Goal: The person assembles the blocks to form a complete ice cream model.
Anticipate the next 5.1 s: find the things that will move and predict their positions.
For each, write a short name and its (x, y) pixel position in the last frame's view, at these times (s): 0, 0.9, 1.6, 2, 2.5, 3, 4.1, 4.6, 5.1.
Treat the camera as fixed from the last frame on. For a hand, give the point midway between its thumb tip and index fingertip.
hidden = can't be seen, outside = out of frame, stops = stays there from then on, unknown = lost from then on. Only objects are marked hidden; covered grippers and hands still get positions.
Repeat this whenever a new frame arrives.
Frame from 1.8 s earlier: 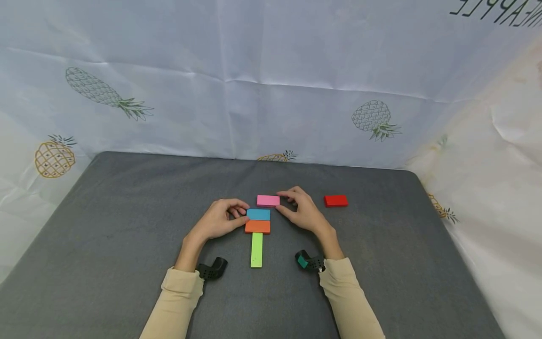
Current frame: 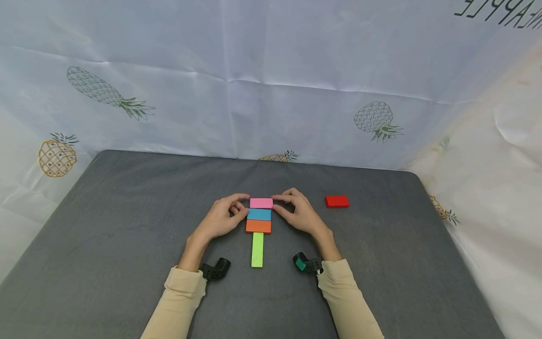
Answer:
right hand: (272, 205) (270, 206) (270, 206) (270, 206) (271, 206) (280, 201) (323, 193) (339, 195) (340, 203)

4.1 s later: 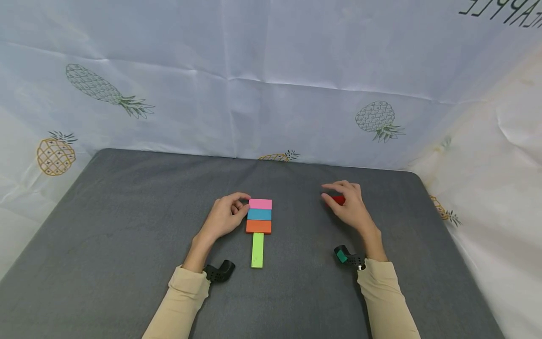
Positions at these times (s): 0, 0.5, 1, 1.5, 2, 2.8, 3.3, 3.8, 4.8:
red rectangular block: (338, 200) (338, 200) (337, 202) (338, 201) (336, 198) (320, 194) (307, 189) (295, 188) (270, 188)
right hand: (324, 193) (340, 195) (340, 203) (340, 203) (336, 201) (320, 196) (307, 191) (294, 190) (268, 190)

